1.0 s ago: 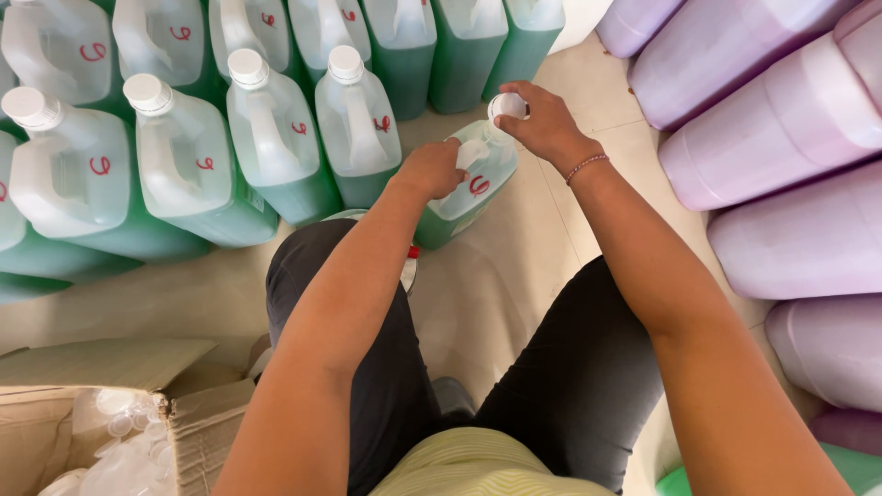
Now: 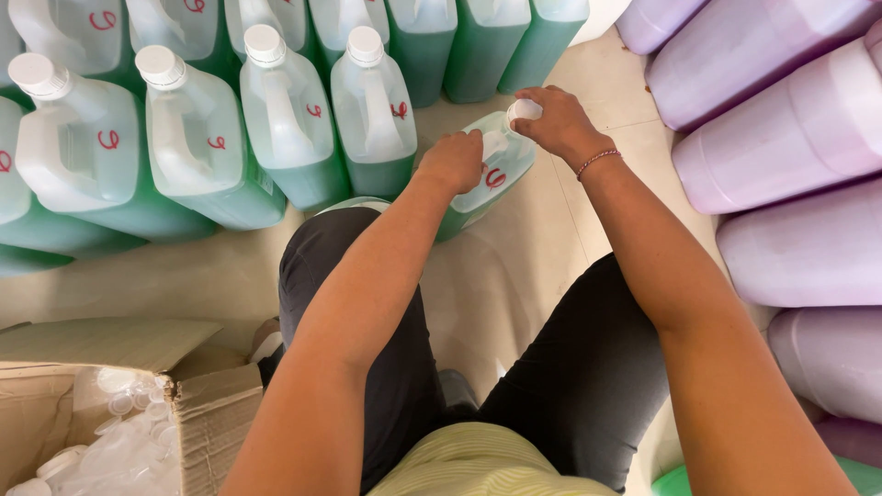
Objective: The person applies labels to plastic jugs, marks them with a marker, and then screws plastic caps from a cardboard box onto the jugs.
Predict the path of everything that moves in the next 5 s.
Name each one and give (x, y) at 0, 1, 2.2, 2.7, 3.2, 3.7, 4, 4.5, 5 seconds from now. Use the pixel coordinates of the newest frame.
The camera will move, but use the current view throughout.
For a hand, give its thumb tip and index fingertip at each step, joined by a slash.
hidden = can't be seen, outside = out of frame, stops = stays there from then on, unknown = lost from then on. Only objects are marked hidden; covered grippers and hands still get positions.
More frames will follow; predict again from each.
right hand: (515, 126)/(520, 97) (505, 128)/(525, 97) (515, 120)/(519, 86) (508, 118)/(535, 98) (508, 112)/(536, 99) (514, 114)/(533, 110) (510, 120)/(527, 98) stops

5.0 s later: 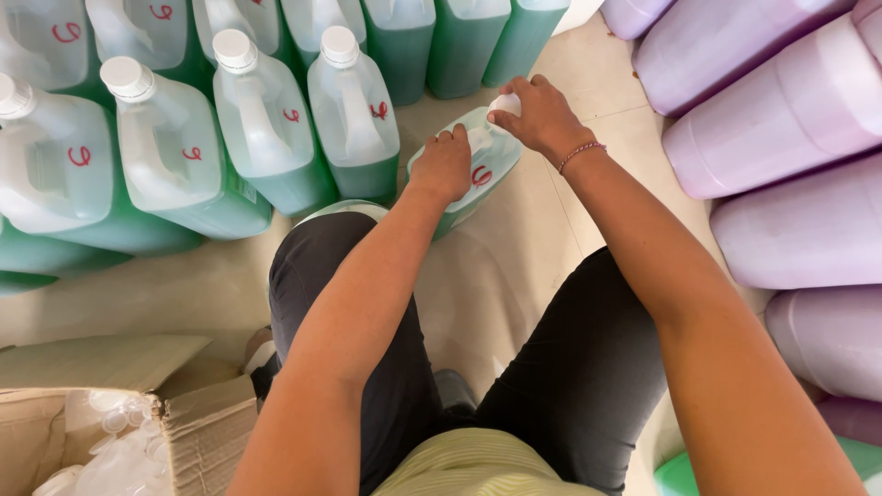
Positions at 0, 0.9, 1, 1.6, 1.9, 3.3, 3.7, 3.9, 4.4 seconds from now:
left hand: (461, 175)/(457, 136) (462, 170)/(461, 133) (464, 170)/(461, 133) (479, 172)/(465, 153) (506, 181)/(480, 168) (516, 193)/(485, 171) (516, 195)/(484, 171) (521, 195)/(485, 172) (523, 190)/(483, 167)
right hand: (488, 117)/(511, 91) (490, 114)/(511, 91) (488, 111)/(514, 87) (484, 108)/(514, 90) (492, 117)/(520, 101) (489, 114)/(510, 99) (476, 95)/(509, 95) (485, 118)/(505, 101) (484, 94)/(506, 90)

